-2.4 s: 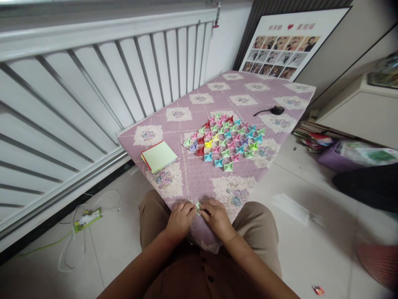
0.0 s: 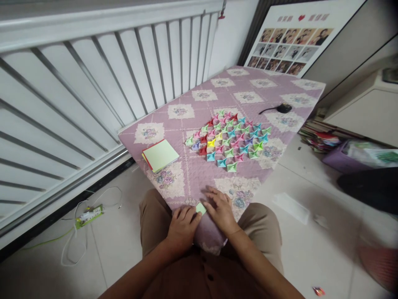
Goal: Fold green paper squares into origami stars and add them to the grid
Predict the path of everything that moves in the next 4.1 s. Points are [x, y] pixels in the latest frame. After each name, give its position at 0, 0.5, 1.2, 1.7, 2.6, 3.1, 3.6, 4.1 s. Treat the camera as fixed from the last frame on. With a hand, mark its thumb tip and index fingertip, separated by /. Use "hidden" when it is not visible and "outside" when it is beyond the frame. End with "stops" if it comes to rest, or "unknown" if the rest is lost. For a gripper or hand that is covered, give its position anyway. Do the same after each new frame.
left hand: [196, 226]/[201, 214] [195, 217]/[199, 211] [198, 214]/[198, 213] [197, 212]/[197, 213] [195, 208]/[194, 210] [196, 206]/[193, 209] [196, 207]/[192, 208] [195, 208]/[192, 205]
right hand: [204, 202]/[204, 193] [205, 215]/[200, 208] [203, 215]/[200, 211] [204, 212]/[202, 212] [203, 207]/[205, 209] stops

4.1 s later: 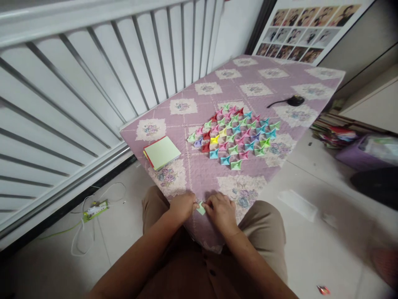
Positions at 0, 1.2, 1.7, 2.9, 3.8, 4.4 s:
left hand: [197, 206]/[194, 203] [196, 206]/[194, 205] [194, 207]/[195, 206] [203, 201]/[205, 199] [201, 205]/[203, 209] [197, 206]/[200, 207]
right hand: [205, 203]/[209, 206] [202, 201]/[207, 202] [202, 212]/[197, 203] [207, 202]/[206, 206] [208, 214]/[203, 208] [204, 214]/[202, 208]

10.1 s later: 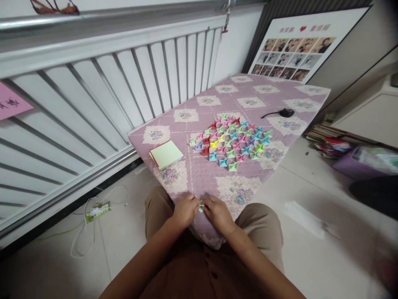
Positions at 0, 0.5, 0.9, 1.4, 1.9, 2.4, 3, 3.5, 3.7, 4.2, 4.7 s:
green paper origami star: [201, 208] [204, 202] [206, 201] [207, 202] [206, 201] [207, 202] [204, 200] [203, 201] [203, 201] [202, 201] [206, 201]
left hand: [199, 206]/[199, 207] [198, 198]/[200, 200] [198, 199]/[200, 201] [198, 202]/[202, 204] [195, 202]/[199, 203] [197, 203]/[200, 202] stops
right hand: [204, 206]/[203, 209] [207, 201]/[208, 205] [209, 200]/[209, 205] [210, 202]/[209, 207] [214, 203]/[214, 205] [215, 203]/[215, 205] [208, 202]/[206, 201] [208, 202]/[207, 202] [210, 200]/[208, 202] [208, 200]/[206, 201] [212, 203]/[210, 200]

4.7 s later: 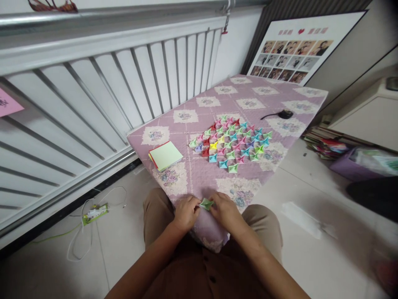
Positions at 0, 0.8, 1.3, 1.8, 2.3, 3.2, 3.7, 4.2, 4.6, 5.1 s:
green paper origami star: [206, 204] [221, 197] [221, 197] [222, 195] [216, 193] [210, 196] [210, 195] stops
left hand: [197, 208]/[201, 205] [205, 200]/[207, 199] [200, 187]/[200, 183] [194, 186]/[195, 183] [194, 185]/[196, 183] [206, 198]/[208, 195] [206, 199]/[207, 195] [206, 198]/[208, 193] [202, 196]/[207, 193] [201, 194]/[206, 192]
right hand: [212, 205]/[209, 202] [230, 201]/[228, 201] [231, 200]/[228, 201] [226, 198]/[222, 199] [220, 195]/[215, 195] [213, 193]/[211, 194] [214, 194]/[212, 193] [220, 197]/[216, 197] [224, 193]/[219, 190] [211, 198]/[209, 197]

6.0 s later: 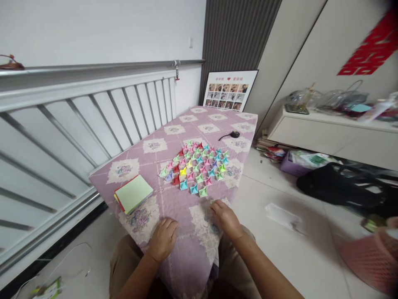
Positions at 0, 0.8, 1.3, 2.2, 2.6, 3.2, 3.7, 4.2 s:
green paper origami star: [213, 205] [215, 191] [217, 184] stops
left hand: [173, 229]/[179, 226] [173, 230]/[180, 226] [173, 231]/[180, 226] [173, 231]/[180, 227] [174, 230]/[180, 228] [172, 231]/[178, 229] [173, 256]/[179, 244] [142, 206]/[142, 198]

